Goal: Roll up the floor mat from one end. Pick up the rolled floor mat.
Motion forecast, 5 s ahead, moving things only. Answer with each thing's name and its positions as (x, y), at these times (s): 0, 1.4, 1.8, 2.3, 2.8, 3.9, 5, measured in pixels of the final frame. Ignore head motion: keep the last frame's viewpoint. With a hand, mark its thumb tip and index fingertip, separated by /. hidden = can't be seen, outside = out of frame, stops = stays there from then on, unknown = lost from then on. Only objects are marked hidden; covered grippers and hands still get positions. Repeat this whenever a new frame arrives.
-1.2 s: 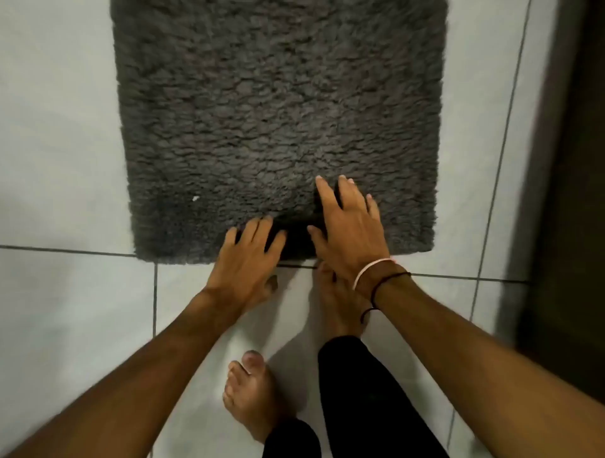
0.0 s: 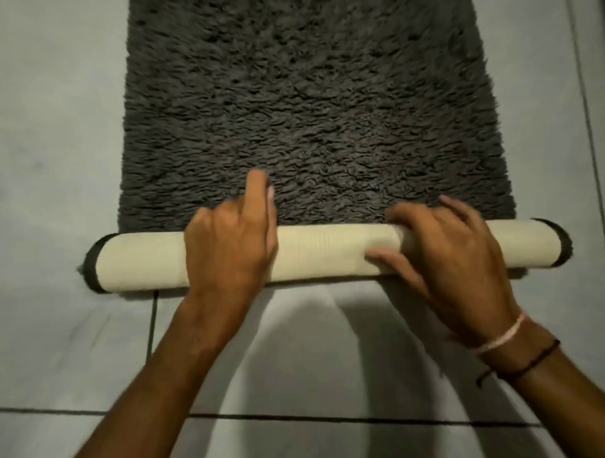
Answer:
dark grey shaggy floor mat with cream backing: (317, 156) (313, 32) (315, 86) (312, 111) (310, 79) (301, 111) (288, 133)
left hand: (261, 194)/(256, 188) (304, 151)/(293, 82) (302, 205)/(301, 160) (309, 229)/(285, 152) (316, 115)/(274, 55) (266, 181)/(251, 59) (276, 143)/(269, 138)
right hand: (373, 243)/(389, 220) (365, 159)/(372, 72) (381, 205)/(369, 151) (354, 191)/(354, 140) (363, 177)/(372, 75) (363, 167)/(362, 53) (382, 62)/(374, 94)

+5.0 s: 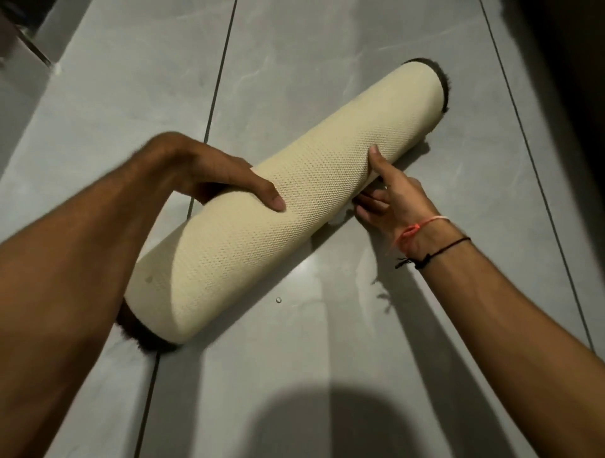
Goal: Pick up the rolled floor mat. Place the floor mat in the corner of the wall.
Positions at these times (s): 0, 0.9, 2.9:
dark grey shaggy floor mat with cream backing: (288, 203) outside outside
left hand: (278, 214)/(272, 205) outside outside

